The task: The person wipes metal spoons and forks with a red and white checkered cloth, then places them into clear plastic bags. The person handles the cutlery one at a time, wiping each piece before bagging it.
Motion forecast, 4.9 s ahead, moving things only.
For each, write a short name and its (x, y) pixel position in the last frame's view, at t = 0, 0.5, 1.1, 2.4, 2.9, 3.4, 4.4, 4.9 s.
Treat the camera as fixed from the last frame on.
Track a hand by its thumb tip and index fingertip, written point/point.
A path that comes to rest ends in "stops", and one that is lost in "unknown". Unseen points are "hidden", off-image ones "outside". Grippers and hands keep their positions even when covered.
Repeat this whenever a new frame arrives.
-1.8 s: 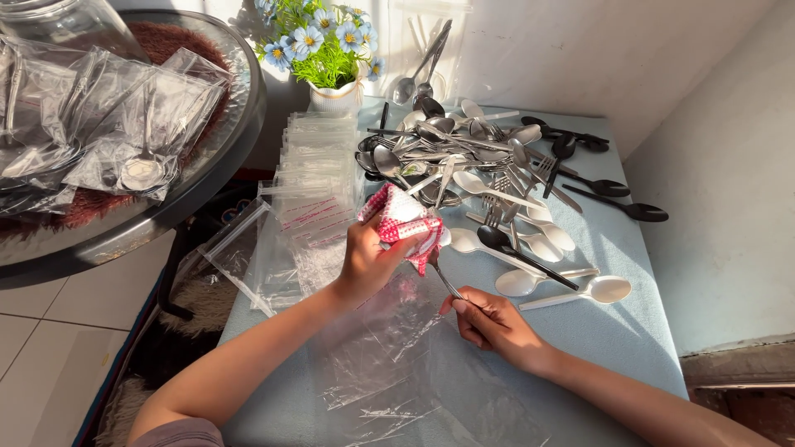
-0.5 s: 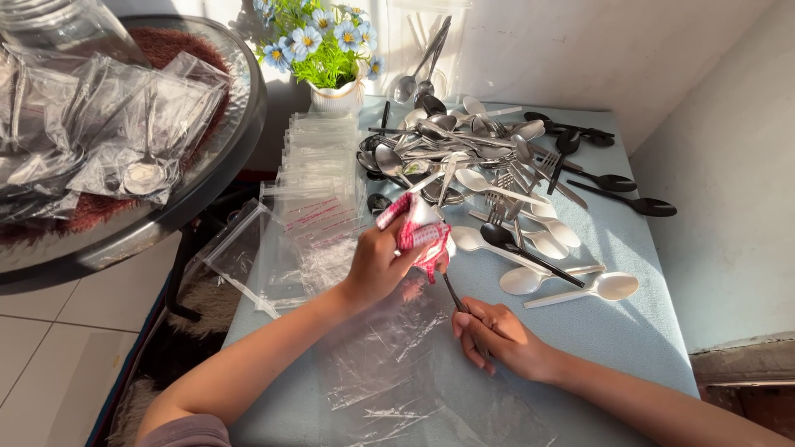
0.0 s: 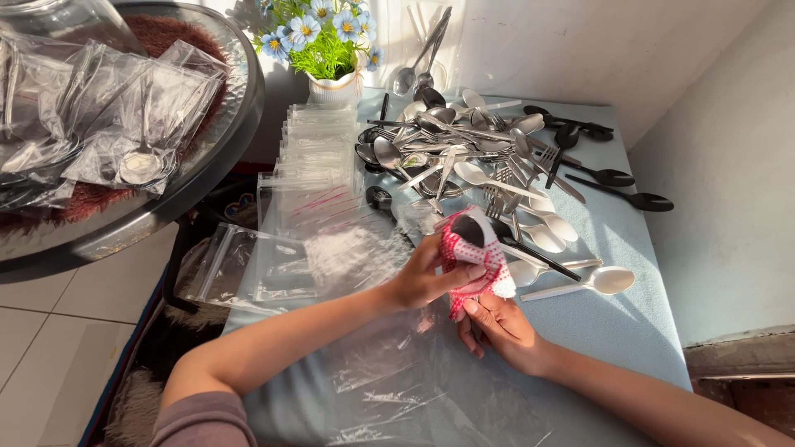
red and white checkered cloth: (476, 258) (423, 289) (470, 366) (479, 214) (481, 211) (478, 204) (488, 279) (463, 234)
metal spoon: (479, 273) (433, 314) (469, 387) (484, 219) (483, 220) (477, 204) (547, 220) (511, 231)
clear plastic zip bag: (252, 268) (252, 268) (255, 252) (308, 208) stops
left hand: (481, 274)/(485, 262) (425, 289)/(426, 296) (475, 358)/(445, 386) (490, 208)/(489, 205) (487, 203)/(489, 200) (482, 195)/(484, 196) (497, 283)/(493, 282) (472, 257)/(471, 227)
right hand: (468, 304)/(464, 326) (481, 295)/(449, 321) (263, 297)/(248, 260) (486, 254)/(476, 268) (486, 255)/(478, 267) (468, 273)/(462, 257) (551, 223)/(506, 235) (524, 242)/(512, 254)

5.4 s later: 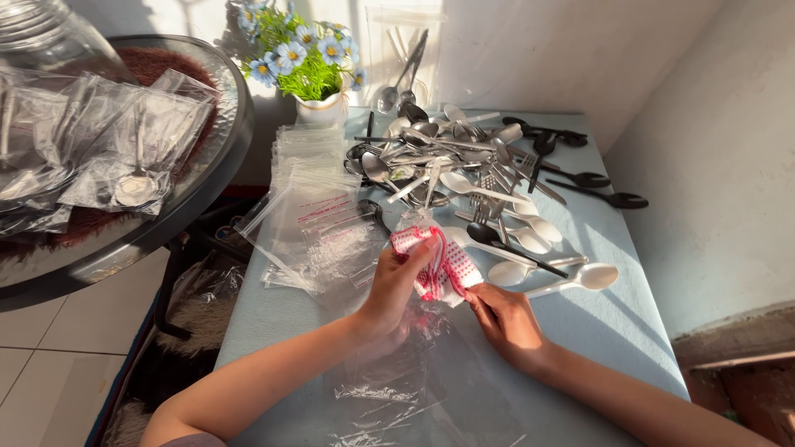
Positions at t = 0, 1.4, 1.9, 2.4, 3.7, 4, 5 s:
red and white checkered cloth: (437, 263) (438, 263) (430, 259) (439, 253) (458, 289) (475, 300) (500, 260)
metal spoon: (457, 281) (455, 284) (448, 283) (451, 271) (476, 266) (493, 252) (538, 225)
left hand: (437, 247)/(418, 277) (434, 251)/(433, 271) (421, 236)/(422, 260) (453, 274)/(450, 272) (471, 315)/(460, 309) (479, 319)/(482, 280) (388, 227)/(369, 212)
right hand: (467, 298)/(468, 303) (464, 299)/(461, 311) (453, 300)/(458, 319) (460, 288)/(449, 288) (460, 289)/(455, 273) (483, 263)/(468, 276) (530, 217)/(500, 232)

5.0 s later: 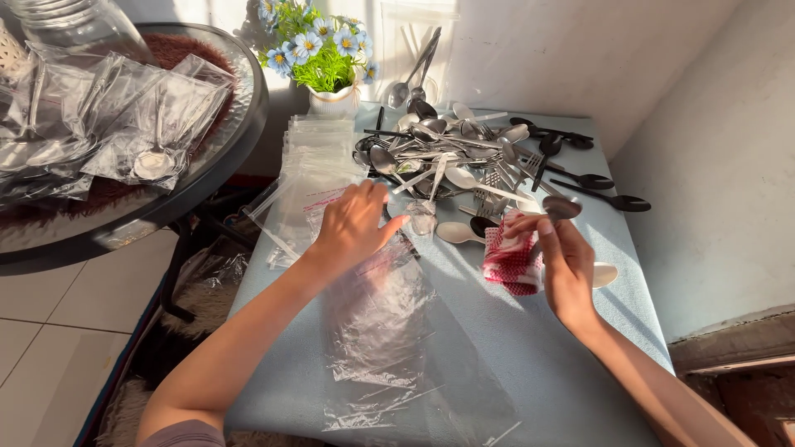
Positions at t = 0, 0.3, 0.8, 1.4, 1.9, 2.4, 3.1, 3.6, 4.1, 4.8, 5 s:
red and white checkered cloth: (512, 255) (506, 256) (513, 271) (506, 292) stops
metal spoon: (550, 223) (508, 247) (543, 217) (591, 110) (582, 110) (556, 139) (605, 111) (529, 166) (450, 231) (396, 309) (404, 298)
clear plastic zip bag: (370, 279) (372, 280) (377, 281) (460, 197) (439, 190) (444, 193) (439, 208) (452, 215) (440, 228) (387, 309) (380, 305)
left hand: (400, 221)/(382, 206) (401, 237)/(375, 197) (395, 217)/(398, 208) (474, 177)/(477, 140) (459, 143)/(456, 80) (466, 150)/(469, 96) (477, 151)/(476, 111) (493, 139)/(500, 104) (467, 114)/(474, 84) (413, 133)/(412, 72) (466, 228)/(483, 187)
right hand: (542, 215)/(512, 229) (509, 240)/(500, 240) (539, 230)/(530, 240) (599, 155)/(605, 111) (601, 143)/(615, 115) (599, 128)/(608, 125) (648, 73)/(684, 72) (538, 136)/(542, 128) (497, 198)/(479, 98) (386, 260)/(372, 229) (432, 228)/(431, 226)

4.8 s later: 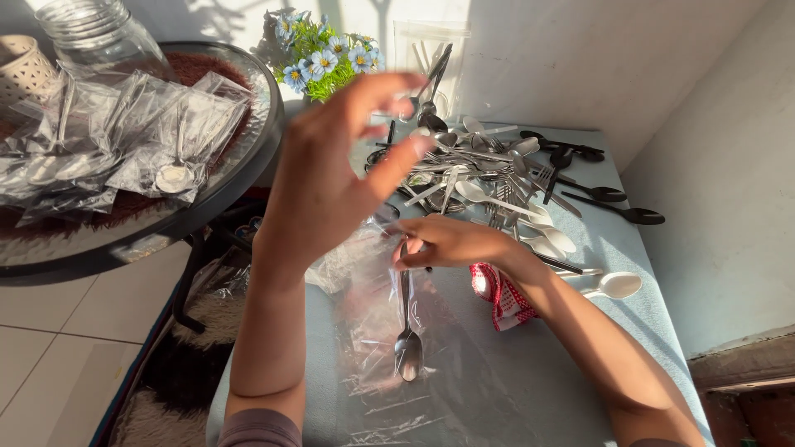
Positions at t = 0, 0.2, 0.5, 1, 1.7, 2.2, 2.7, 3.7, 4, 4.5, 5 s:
red and white checkered cloth: (502, 296) (502, 296) (511, 312) (536, 309) (488, 308) (489, 319) (474, 294) (442, 272) (422, 244) (448, 264) (457, 276)
metal spoon: (406, 310) (407, 337) stops
metal spoon: (550, 194) (550, 194) (550, 194) (550, 194) (550, 194) (553, 203) (547, 225) (452, 309) (447, 292) (457, 301) (462, 303)
clear plastic zip bag: (397, 310) (395, 290) stops
left hand: (425, 141)/(424, 84) (475, 229)/(491, 191) (566, 264)/(584, 201) (496, 370)/(512, 344) (454, 342)/(475, 323) (466, 340)/(483, 328) (460, 320)/(469, 321) (457, 302)/(454, 299) (436, 268)/(435, 256) (450, 285)/(452, 286) (452, 294)/(450, 307)
right hand: (396, 265)/(381, 235) (440, 234)/(439, 232) (508, 287)/(497, 276) (560, 333)/(568, 312) (521, 310)/(498, 301) (575, 223)/(570, 213) (561, 250)/(554, 253) (474, 350)/(483, 371) (474, 352)/(473, 366) (476, 352)/(481, 372) (476, 353)/(479, 370)

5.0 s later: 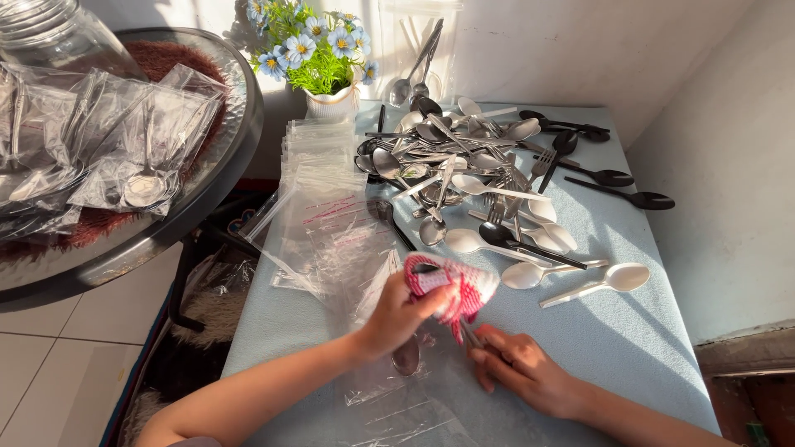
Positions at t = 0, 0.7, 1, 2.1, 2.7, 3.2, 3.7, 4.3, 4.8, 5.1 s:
red and white checkered cloth: (451, 286) (435, 268) (463, 302) (468, 315) (479, 319) (480, 182) (438, 179) (440, 185) stops
metal spoon: (457, 315) (461, 308) (471, 316) (447, 276) (492, 281) (553, 153) (473, 182) (455, 217) (466, 213) (465, 211)
left hand: (449, 291)/(447, 304) (435, 270)/(438, 282) (458, 299)/(448, 316) (472, 328)/(471, 325) (488, 327)/(469, 317) (500, 195)/(489, 183) (451, 185)/(445, 172) (430, 156)/(436, 177) (445, 158)/(448, 172) (469, 173)/(459, 185)
right hand: (476, 353)/(479, 370) (478, 350)/(482, 364) (479, 353)/(483, 366) (490, 334)/(491, 282) (476, 292)/(460, 281) (569, 153)/(528, 150) (490, 192)/(485, 191) (468, 222)/(467, 225) (476, 223)/(471, 218) (476, 218)/(471, 220)

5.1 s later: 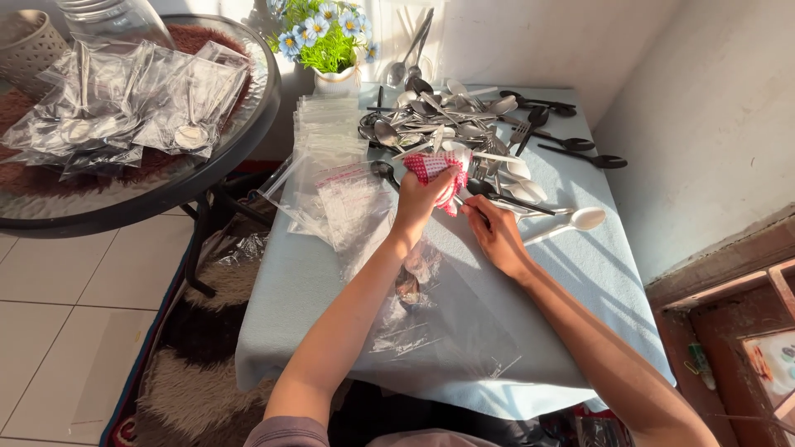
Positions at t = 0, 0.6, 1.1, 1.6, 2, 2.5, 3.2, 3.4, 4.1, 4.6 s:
red and white checkered cloth: (437, 176) (450, 174) (437, 163) (460, 193) (474, 208) (470, 202) (490, 247) stops
metal spoon: (456, 199) (464, 197) (455, 184) (456, 165) (500, 179) (493, 187) (534, 211) (516, 216) (495, 188) (534, 106)
clear plastic zip bag: (379, 248) (379, 248) (379, 248) (379, 248) (379, 248) (379, 248) (379, 248) (374, 256) (374, 262) (420, 244)
left hand: (459, 167)/(450, 179) (455, 166)/(453, 169) (440, 159)/(438, 164) (474, 191)/(470, 196) (491, 224)/(484, 217) (487, 219)/(485, 219) (356, 234)/(327, 234) (344, 227)/(329, 227) (355, 207)/(356, 202) (423, 178)/(381, 182)
right hand: (466, 209)/(462, 211) (466, 205)/(462, 212) (470, 200)/(462, 214) (482, 192)/(479, 198) (492, 187)/(478, 191) (482, 189)/(490, 186) (533, 219)/(539, 206) (524, 227)/(527, 212) (515, 176)/(509, 169) (571, 75)/(561, 78)

